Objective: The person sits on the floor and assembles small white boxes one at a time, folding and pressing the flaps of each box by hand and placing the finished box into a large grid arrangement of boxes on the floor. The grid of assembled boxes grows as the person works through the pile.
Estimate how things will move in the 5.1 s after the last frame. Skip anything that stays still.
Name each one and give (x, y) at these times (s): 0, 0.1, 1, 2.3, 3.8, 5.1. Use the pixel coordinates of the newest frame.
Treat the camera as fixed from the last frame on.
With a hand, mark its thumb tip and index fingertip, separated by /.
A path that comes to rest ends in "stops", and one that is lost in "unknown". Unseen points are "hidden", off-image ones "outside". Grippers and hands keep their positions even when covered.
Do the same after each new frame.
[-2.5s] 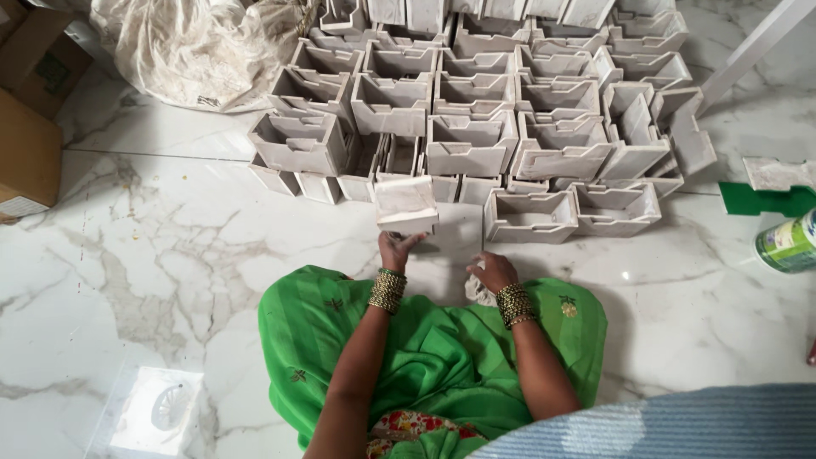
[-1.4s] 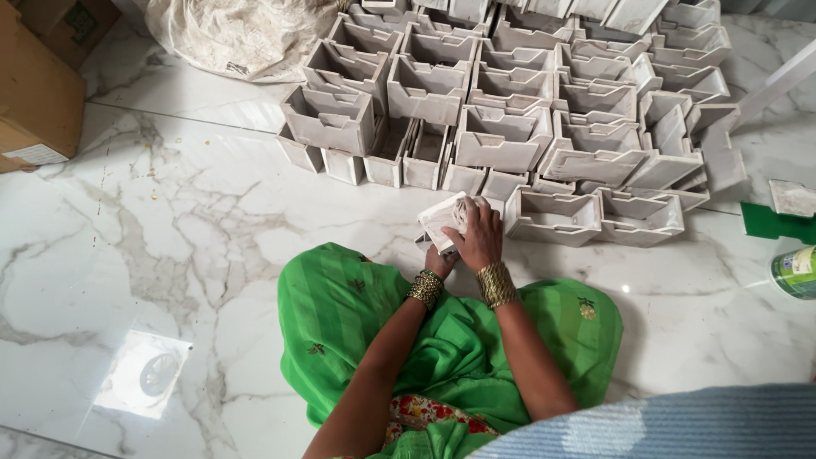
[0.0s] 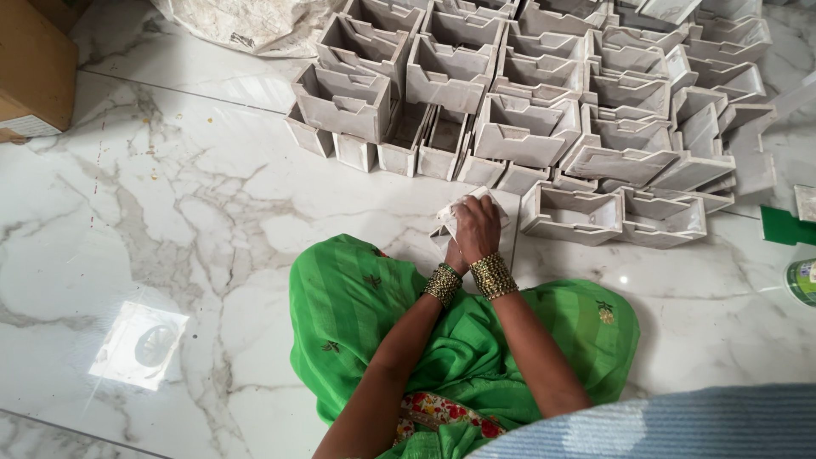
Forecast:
small white box: (467, 217) (468, 218) (471, 220) (473, 218) (485, 212) (464, 232)
small whitish rag: (455, 213) (451, 214) (488, 223) (506, 223) (497, 228) (484, 218)
left hand: (497, 232)/(492, 217) (498, 233)/(493, 221) (496, 237)/(492, 218) (496, 233)/(492, 215) (484, 225)/(479, 214) (456, 209)/(454, 192)
right hand: (457, 213)/(456, 206) (448, 220)/(446, 213) (494, 226)/(487, 222) (503, 226)/(500, 223) (494, 228)/(499, 225) (481, 215)/(486, 213)

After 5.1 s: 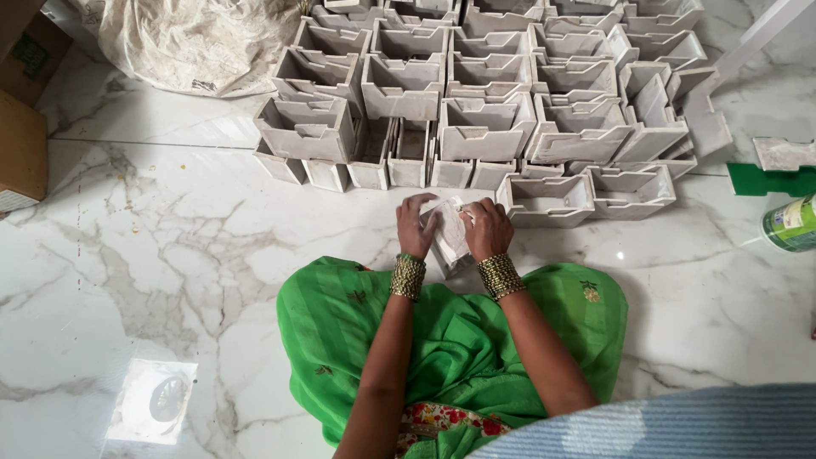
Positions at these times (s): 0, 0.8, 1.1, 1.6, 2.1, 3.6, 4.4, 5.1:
small whitish rag: (465, 218) (463, 217) (463, 216) (463, 216) (462, 215) (461, 200) (471, 213) (471, 206)
left hand: (437, 214)/(432, 198) (445, 205)/(450, 202) (447, 203)/(451, 203) (442, 198)/(447, 192) (445, 200)/(449, 195) (452, 193)/(447, 197) (458, 190)/(452, 194) (461, 192)/(456, 196)
right hand: (462, 216)/(467, 213) (458, 218)/(463, 212) (459, 218)/(464, 212) (459, 217)/(464, 212) (459, 217)/(464, 212) (456, 199)/(461, 200) (466, 215)/(470, 213) (465, 205)/(469, 205)

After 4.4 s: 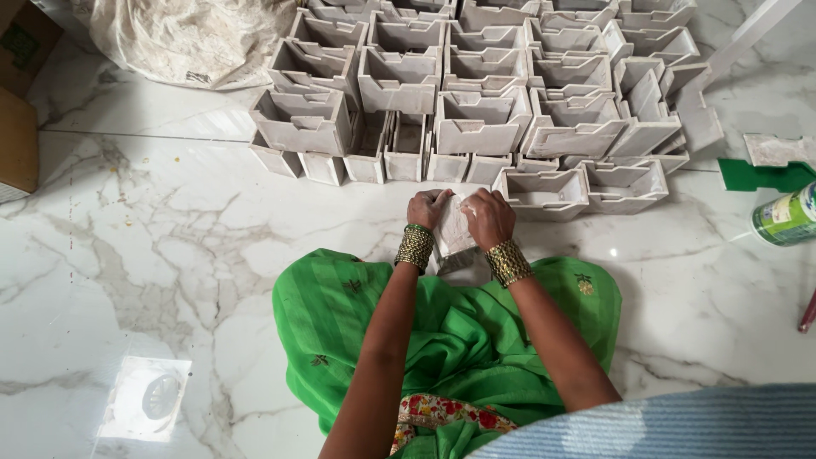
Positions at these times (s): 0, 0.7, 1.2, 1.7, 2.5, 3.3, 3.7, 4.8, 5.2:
small whitish rag: (467, 208) (467, 201) (475, 217) (467, 189) (480, 217) (493, 262) (485, 227) (506, 262) (490, 264)
left hand: (453, 185)/(448, 188) (457, 187)/(451, 191) (456, 184)/(451, 189) (458, 187)/(452, 189) (459, 187)/(452, 190) (457, 187)/(450, 191) (456, 188)/(448, 192) (454, 177)/(447, 174) (447, 213)/(408, 207)
right hand: (462, 209)/(466, 208) (461, 199)/(465, 199) (469, 217)/(472, 213) (463, 187)/(466, 186) (474, 218)/(476, 217) (481, 230)/(482, 230) (467, 198)/(467, 199) (493, 233)/(492, 233) (484, 220)/(477, 218)

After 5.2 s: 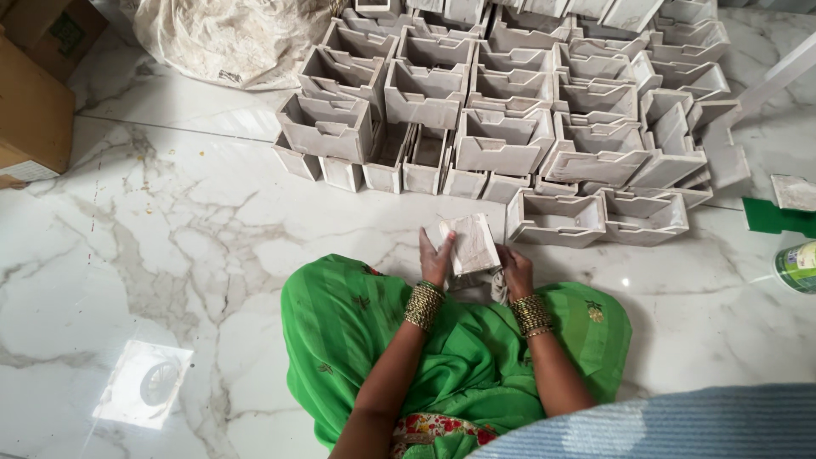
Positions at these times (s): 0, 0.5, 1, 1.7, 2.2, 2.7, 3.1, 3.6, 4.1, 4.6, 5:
small white box: (472, 247) (451, 242) (454, 245) (457, 254) (425, 255) (423, 260) (425, 260) (425, 262) (427, 259) stops
small whitish rag: (498, 283) (483, 276) (452, 246) (494, 264) (466, 275) (468, 275) (467, 275) hidden hidden hidden hidden
left hand: (459, 228)/(421, 219) (441, 232)/(446, 239) (414, 225)/(416, 239) (435, 234)/(408, 217) (451, 234)/(442, 212) (457, 233)/(446, 242) (458, 237)/(447, 246) (458, 238)/(448, 247) (461, 234)/(450, 244) stops
right hand: (496, 239)/(489, 236) (479, 242)/(482, 233) (442, 253)/(445, 235) (494, 237)/(497, 232) (458, 251)/(473, 247) (463, 240)/(477, 245) (467, 207)/(480, 213) (470, 238)/(482, 242) (470, 203)/(480, 206) (472, 228)/(484, 225) (469, 218)/(479, 212)

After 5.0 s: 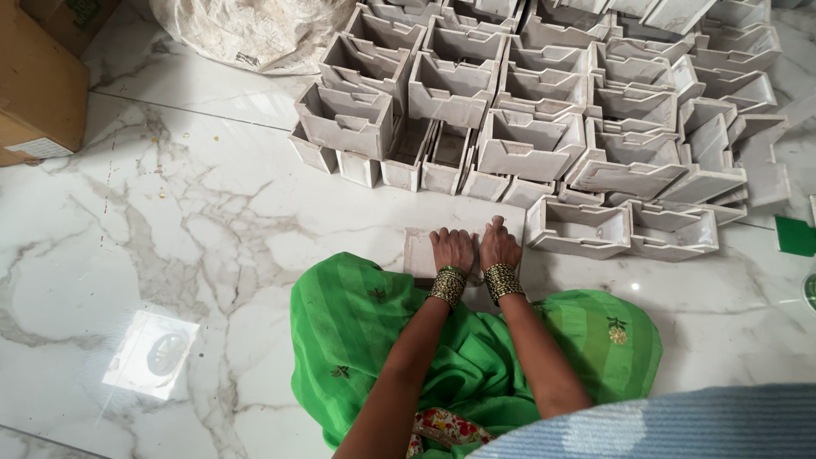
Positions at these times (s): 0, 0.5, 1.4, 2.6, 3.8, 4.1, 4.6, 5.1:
small whitish rag: hidden (476, 262) (473, 268) (487, 244) (476, 229) (482, 219) (485, 247) (479, 222)
right hand: (484, 218)/(496, 213) (475, 204)/(484, 216) (476, 209)/(483, 223) (491, 241)/(493, 232) (479, 236)/(475, 215) (479, 220)/(487, 198) (482, 246)/(492, 252) (477, 207)/(482, 220)

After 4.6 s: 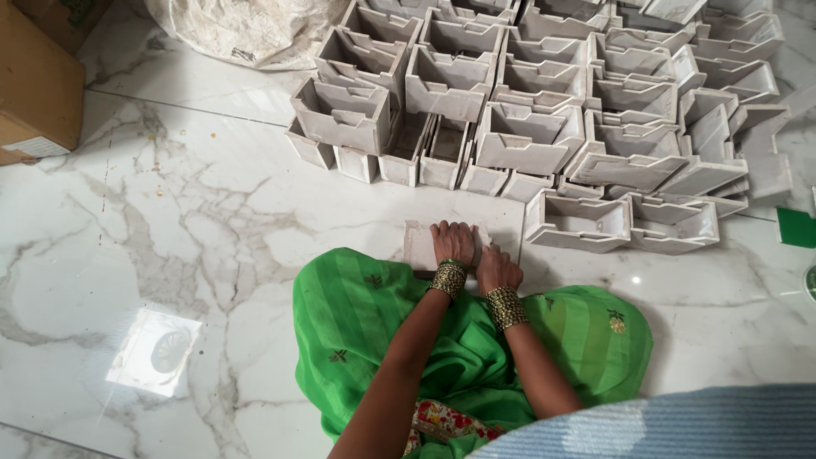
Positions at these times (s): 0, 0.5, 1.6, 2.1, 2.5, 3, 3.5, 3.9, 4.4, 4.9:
small whitish rag: (485, 242) (479, 216) hidden (480, 243) (479, 269) (476, 274) (485, 269) (488, 270) (488, 273) (494, 270)
left hand: (476, 223)/(465, 232) (473, 221)/(462, 231) (469, 220)/(457, 229) (474, 230)/(459, 227) (469, 245)/(464, 224) (471, 257)/(471, 243) (477, 276)/(482, 239) (466, 286)/(481, 251) (464, 282)/(481, 249) (467, 268)/(484, 244)
right hand: (482, 241)/(492, 246) (476, 201)/(482, 214) (476, 217)/(481, 227) (477, 239)/(483, 249) (492, 230)/(488, 234) (485, 236)/(479, 242) (492, 229)/(489, 226) (493, 228)/(486, 229) (487, 231)/(482, 239) (491, 223)/(483, 231)

